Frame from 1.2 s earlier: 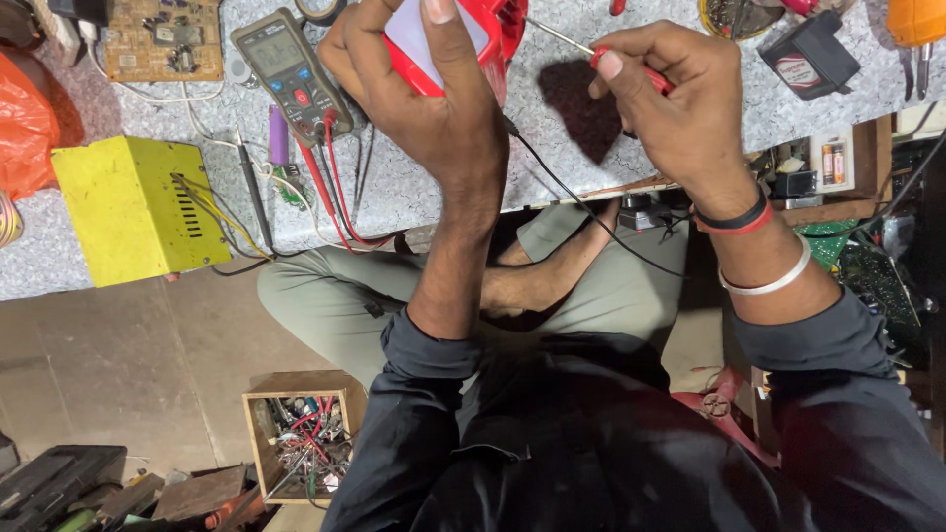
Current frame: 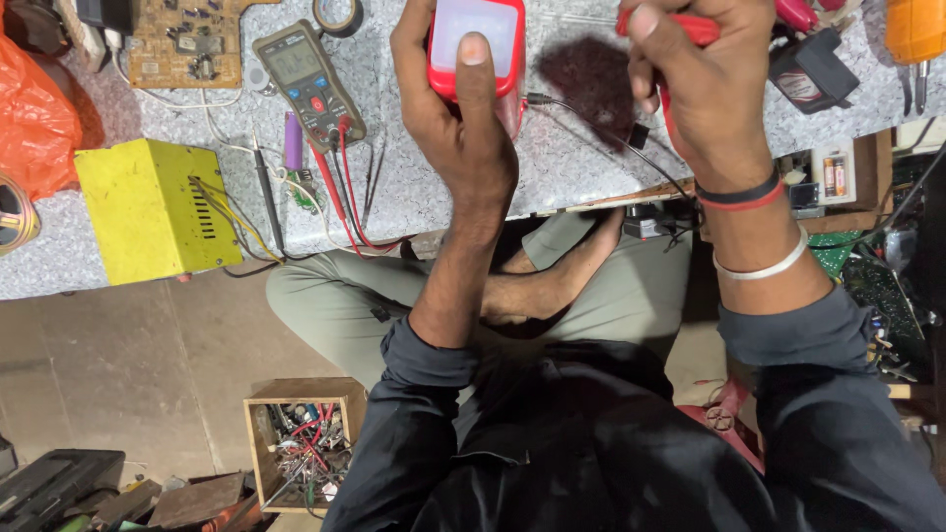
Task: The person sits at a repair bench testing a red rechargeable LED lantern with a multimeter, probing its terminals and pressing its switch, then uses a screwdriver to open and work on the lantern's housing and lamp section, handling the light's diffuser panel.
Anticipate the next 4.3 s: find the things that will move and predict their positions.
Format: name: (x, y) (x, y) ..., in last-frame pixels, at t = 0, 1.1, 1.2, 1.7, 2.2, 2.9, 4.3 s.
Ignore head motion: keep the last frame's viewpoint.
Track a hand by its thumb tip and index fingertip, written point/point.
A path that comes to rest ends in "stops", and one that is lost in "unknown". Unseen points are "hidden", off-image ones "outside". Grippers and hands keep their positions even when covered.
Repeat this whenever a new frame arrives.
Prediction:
red LED lantern with white diffuser: (476, 53) (477, 48) (478, 50) (474, 46) (473, 45) (477, 43) (490, 14)
red-handled screwdriver: (650, 25) (623, 25) (619, 34) (613, 20) (619, 11) (647, 1) outside
left hand: (468, 50)/(442, 4) (471, 51)/outside (472, 50)/(447, 1) (474, 48)/outside (475, 47)/outside (475, 48)/outside (495, 17)/outside
right hand: (643, 10)/(635, 37) (591, 11)/(598, 39) (593, 4)/(604, 45) (571, 26)/(598, 12) outside/(616, 40) (632, 5)/outside outside

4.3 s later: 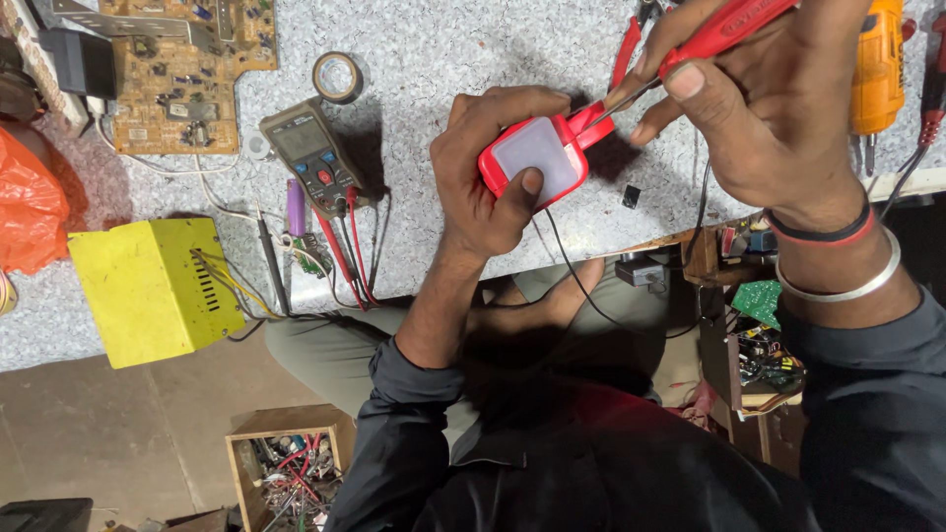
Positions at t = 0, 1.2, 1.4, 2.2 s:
red LED lantern with white diffuser: (535, 158) (550, 167) (556, 175) (548, 180)
red-handled screwdriver: (698, 49) (692, 122) (718, 74) (718, 82)
left hand: (546, 172)/(553, 100) (553, 172)/(572, 114) (559, 180)/(581, 121) (549, 182)/(573, 131)
right hand: (676, 71)/outside (662, 127)/(724, 79) (681, 93)/(717, 37) (690, 109)/outside

